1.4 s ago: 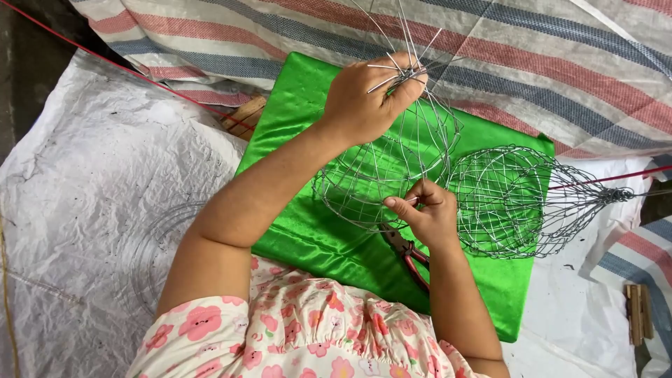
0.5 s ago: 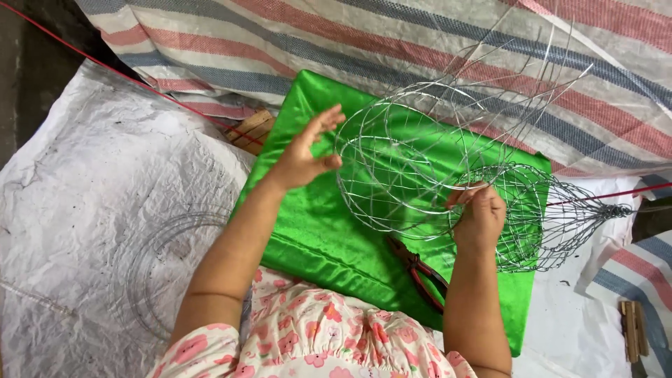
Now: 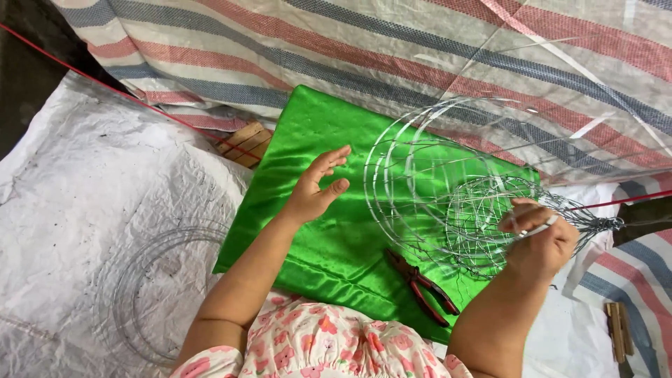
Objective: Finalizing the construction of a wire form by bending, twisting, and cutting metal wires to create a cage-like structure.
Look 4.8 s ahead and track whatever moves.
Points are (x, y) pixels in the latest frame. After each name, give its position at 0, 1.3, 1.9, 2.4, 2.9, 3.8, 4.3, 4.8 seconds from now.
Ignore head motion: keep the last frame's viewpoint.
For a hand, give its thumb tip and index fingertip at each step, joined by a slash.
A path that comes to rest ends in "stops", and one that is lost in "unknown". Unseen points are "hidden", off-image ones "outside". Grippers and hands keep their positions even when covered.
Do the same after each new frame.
unfinished wire cage with loose ends: (454, 181) (386, 157) (387, 154) (386, 149) (399, 149) (412, 155) (411, 154) (403, 157)
red and black pliers: (416, 279) (416, 279) (416, 279) (416, 279) (419, 265) (394, 250) stops
left hand: (351, 183)/(348, 148) (380, 203)/(391, 194) (383, 209)/(403, 187) (368, 192)/(362, 180) (390, 190)/(375, 176) (431, 164)/(420, 168) (424, 168)/(410, 175) (413, 172)/(399, 182)
right hand: (559, 229)/(521, 234) (480, 171)/(482, 163) (391, 198)/(398, 204) (396, 195)/(394, 187) (414, 282)/(429, 263) (392, 265)/(374, 244) (391, 263)/(372, 246) (392, 256)/(379, 249)

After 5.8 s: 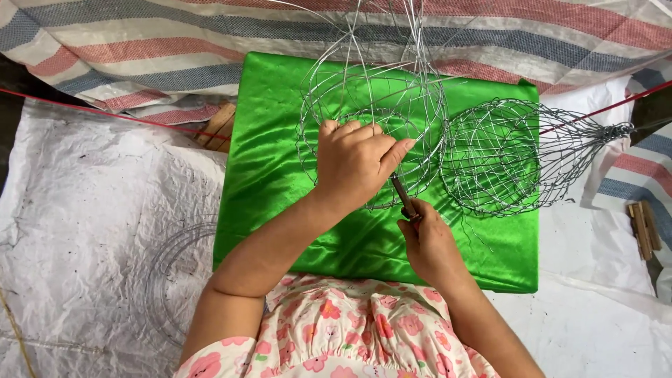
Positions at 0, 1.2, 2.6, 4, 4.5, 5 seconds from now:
red and black pliers: (411, 210) (389, 216) (397, 214) (394, 224) (391, 218) (392, 218)
left hand: (411, 141)/(387, 154) (405, 135)/(377, 159) (404, 144)/(379, 165) (393, 166)/(376, 156) (396, 167)/(375, 170) (400, 168)/(378, 171)
right hand: (399, 222)/(409, 203) (380, 223)/(377, 209) (381, 227)/(387, 218) (379, 239)/(381, 226) (375, 226)/(376, 220) (373, 226)/(378, 218)

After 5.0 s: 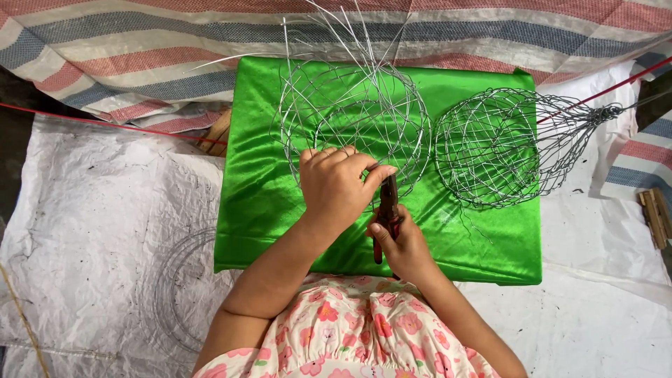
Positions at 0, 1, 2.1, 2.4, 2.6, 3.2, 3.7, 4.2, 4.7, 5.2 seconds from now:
unfinished wire cage with loose ends: (357, 128) (342, 135) (341, 131) (343, 128) (342, 126) (328, 122) (332, 118) (336, 123) (340, 126) (337, 133)
red and black pliers: (388, 215) (433, 218) (402, 229) (402, 229) (402, 229) (410, 229) (427, 224) (402, 232) (376, 208) (382, 210)
left hand: (393, 165)/(371, 169) (367, 160)/(360, 145) (355, 168)/(367, 150) (354, 166)/(359, 152) (360, 160)/(351, 137) (322, 138)/(331, 116) (342, 145)/(320, 140) (349, 139)/(325, 146) (351, 147)/(343, 160) (352, 169)/(346, 162)
right hand: (371, 224)/(376, 216) (420, 235)/(418, 214) (359, 176)/(376, 140) (370, 167)/(369, 146) (372, 164)/(374, 136) (412, 235)/(424, 216) (418, 239)/(423, 233) (391, 247)/(379, 237) (377, 227)/(352, 215) (383, 220)/(362, 218)

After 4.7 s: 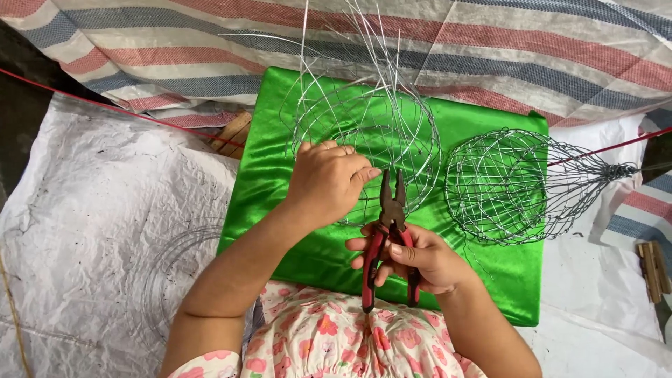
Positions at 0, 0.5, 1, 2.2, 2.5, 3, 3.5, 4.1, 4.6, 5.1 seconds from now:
red and black pliers: (392, 229) (395, 231) (390, 242) (395, 252) (398, 252) (410, 237) (410, 220) stops
left hand: (377, 167)/(366, 177) (373, 187)/(367, 180) (367, 182)/(389, 177) (388, 197)/(376, 193) (389, 187)/(369, 203) (386, 181)/(366, 201) (402, 184)/(367, 201) (399, 186)/(365, 202) stops
right hand: (391, 248)/(367, 232) (394, 242)/(373, 236) (396, 261)/(363, 240) (394, 257)/(375, 251) (399, 272)/(379, 257) (396, 258)/(400, 232) (398, 235)/(410, 204) (391, 229)/(412, 207) (393, 229)/(412, 214) (399, 221)/(414, 212)

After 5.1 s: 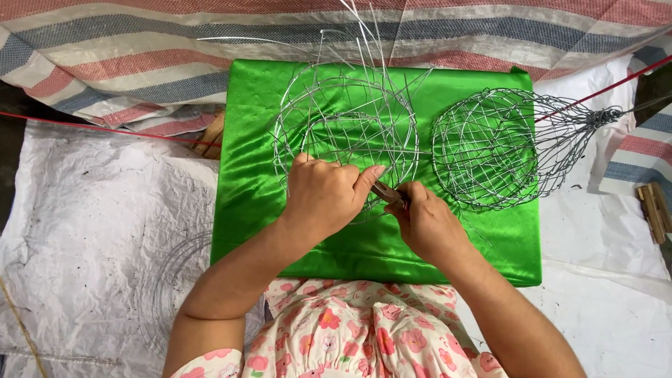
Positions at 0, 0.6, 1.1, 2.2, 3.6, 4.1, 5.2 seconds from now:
unfinished wire cage with loose ends: (346, 139) (338, 138) (337, 136) (336, 136) (313, 129) (312, 126) (316, 122)
red and black pliers: (399, 202) (419, 234) (341, 258) stops
left hand: (378, 170)/(351, 187) (349, 186)/(359, 157) (354, 173)/(357, 159) (354, 156)/(352, 156) (332, 160)/(326, 148) (337, 140)/(340, 136) (333, 144)/(334, 135)
right hand: (389, 204)/(403, 192) (430, 249)/(433, 233) (395, 215)/(400, 196) (363, 185)/(360, 173) (345, 148)/(345, 149) (346, 154)/(349, 149) (363, 145)/(359, 142)

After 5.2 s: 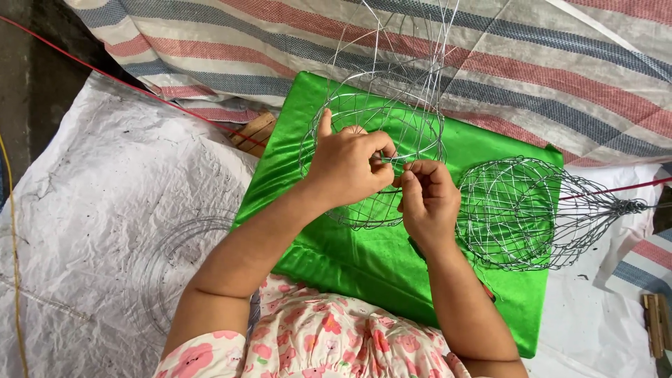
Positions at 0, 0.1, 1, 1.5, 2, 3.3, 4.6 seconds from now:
unfinished wire cage with loose ends: (373, 142) (375, 141) (376, 141) (377, 141) (377, 143) (372, 158) (366, 157)
left hand: (382, 165)/(385, 158) (381, 162)/(383, 157) (383, 164)/(407, 117) (392, 162)/(404, 103) (380, 160)/(403, 88) (392, 183)/(405, 142) (364, 162)/(383, 126)
right hand: (409, 173)/(406, 170) (410, 175)/(408, 173) (417, 164)/(413, 136) (411, 148)/(406, 141) (410, 151)/(408, 151) (455, 109)/(449, 117) (466, 108)/(463, 106)

